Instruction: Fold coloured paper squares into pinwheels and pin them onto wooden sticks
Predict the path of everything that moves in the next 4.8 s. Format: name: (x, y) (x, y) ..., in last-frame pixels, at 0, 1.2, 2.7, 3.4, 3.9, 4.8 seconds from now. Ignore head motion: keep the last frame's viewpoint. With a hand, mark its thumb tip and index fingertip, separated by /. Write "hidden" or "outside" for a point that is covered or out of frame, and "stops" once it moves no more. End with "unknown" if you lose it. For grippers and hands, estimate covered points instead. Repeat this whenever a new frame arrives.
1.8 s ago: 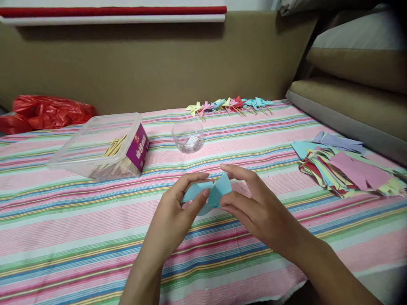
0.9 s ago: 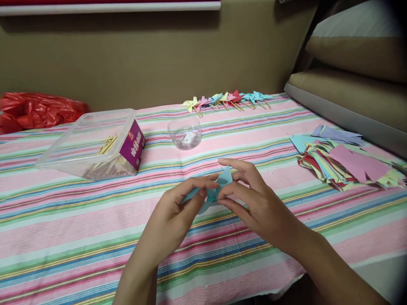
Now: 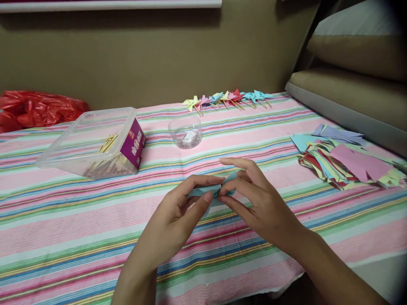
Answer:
light blue paper pinwheel: (214, 190) (223, 182) (228, 188) (214, 179) (213, 180) (223, 156)
left hand: (214, 194)/(224, 183) (212, 189)/(216, 179) (217, 196)/(228, 185) (214, 184)/(209, 172) (212, 182)/(210, 190) (49, 128)/(58, 138)
right hand: (225, 194)/(222, 199) (233, 185)/(230, 186) (232, 189)/(249, 179) (218, 178)/(232, 159) (215, 179)/(224, 169) (227, 155)/(228, 151)

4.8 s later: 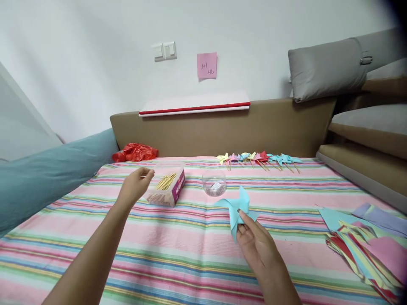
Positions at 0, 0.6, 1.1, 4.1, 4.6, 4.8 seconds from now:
light blue paper pinwheel: (237, 210) (256, 219) (255, 218) (207, 270) (201, 267) (220, 274)
thin wooden stick: hidden hidden (160, 168) (230, 271) (225, 271) (227, 260)
left hand: (155, 173)/(154, 176) (171, 175)/(169, 171) (169, 172)/(167, 169) (219, 252)/(219, 263) (217, 245)/(222, 259) (226, 253)/(221, 255)
right hand: (239, 211)/(242, 207) (259, 208)/(263, 208) (259, 208)/(263, 209) unknown

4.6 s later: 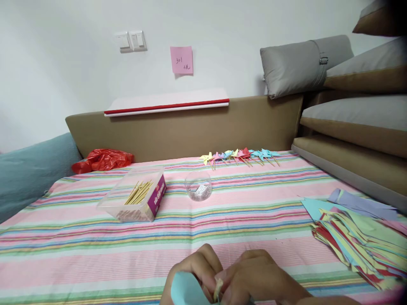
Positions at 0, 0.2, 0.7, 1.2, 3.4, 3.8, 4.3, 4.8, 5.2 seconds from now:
light blue paper pinwheel: (189, 291) (213, 294) (223, 241) (201, 216) (264, 154) stops
thin wooden stick: (218, 289) (219, 275) (213, 278) (206, 280) (274, 161) stops
pale green paper square: hidden hidden hidden hidden hidden hidden (383, 229) (376, 225) (390, 216)
left hand: (202, 283)/(212, 298) (215, 294)/(210, 293) (219, 249)/(220, 262) (197, 233)/(195, 236) (189, 224)/(192, 223) (207, 231)/(212, 238) (213, 234)/(216, 241) (205, 233)/(209, 237) (203, 238)/(207, 242)

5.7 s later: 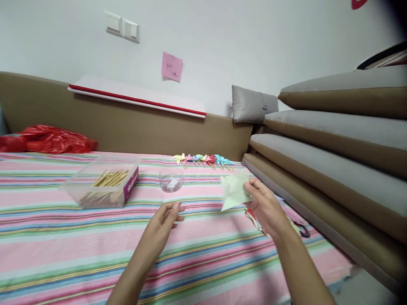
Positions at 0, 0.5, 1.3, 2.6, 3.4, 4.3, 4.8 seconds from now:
pale green paper square: (235, 191) (185, 231) (174, 218) (178, 214) (187, 220) (188, 216) (181, 218)
left hand: (179, 202)/(183, 206) (181, 220)/(181, 218) (175, 208)/(169, 200) (179, 221)/(174, 212) (188, 227)/(185, 217) (185, 220)/(185, 220) (180, 220)/(178, 221)
right hand: (245, 182)/(240, 185) (186, 211)/(181, 211) (186, 235)/(179, 232) (187, 220)/(188, 224) (190, 220)/(190, 211) (192, 214)/(193, 201) (190, 215)/(188, 209)

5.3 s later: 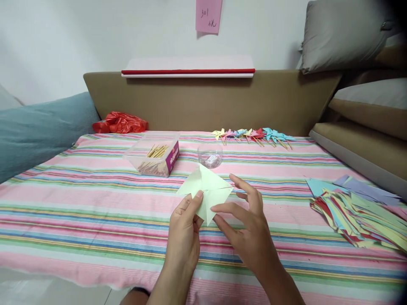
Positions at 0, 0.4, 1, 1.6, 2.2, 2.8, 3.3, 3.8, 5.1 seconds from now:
pale green paper square: (205, 191) (212, 192) (217, 195) (221, 198) (242, 190) (223, 194) (211, 198) (220, 198) (231, 203)
left hand: (204, 191)/(202, 192) (210, 195)/(209, 199) (218, 199)/(216, 208) (222, 197)/(222, 206) (229, 202)/(229, 196) (218, 197)/(219, 199) (208, 197)/(208, 205) (220, 201)/(220, 207) (224, 202)/(219, 220)
right hand: (219, 212)/(212, 213) (222, 202)/(220, 205) (223, 201)/(225, 207) (227, 200)/(230, 186) (242, 192)/(239, 187) (221, 197)/(217, 192) (231, 218)/(219, 216) (230, 204)/(230, 210) (248, 192)/(245, 184)

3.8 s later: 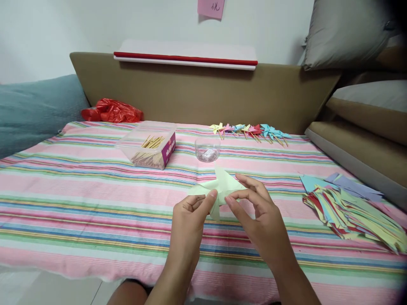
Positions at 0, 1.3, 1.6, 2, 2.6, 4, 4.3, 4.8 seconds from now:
pale green paper square: (218, 191) (230, 196) (231, 204) (229, 209) (223, 189) (217, 190) stops
left hand: (218, 194)/(218, 200) (223, 194)/(216, 213) (229, 202)/(217, 219) (228, 207)/(223, 211) (224, 192)/(224, 197) (220, 193)/(219, 204) stops
right hand: (228, 197)/(228, 203) (248, 185)/(243, 178) (237, 201)/(225, 194) (229, 207)/(221, 199) (227, 190)/(220, 183) (225, 197)/(226, 203) stops

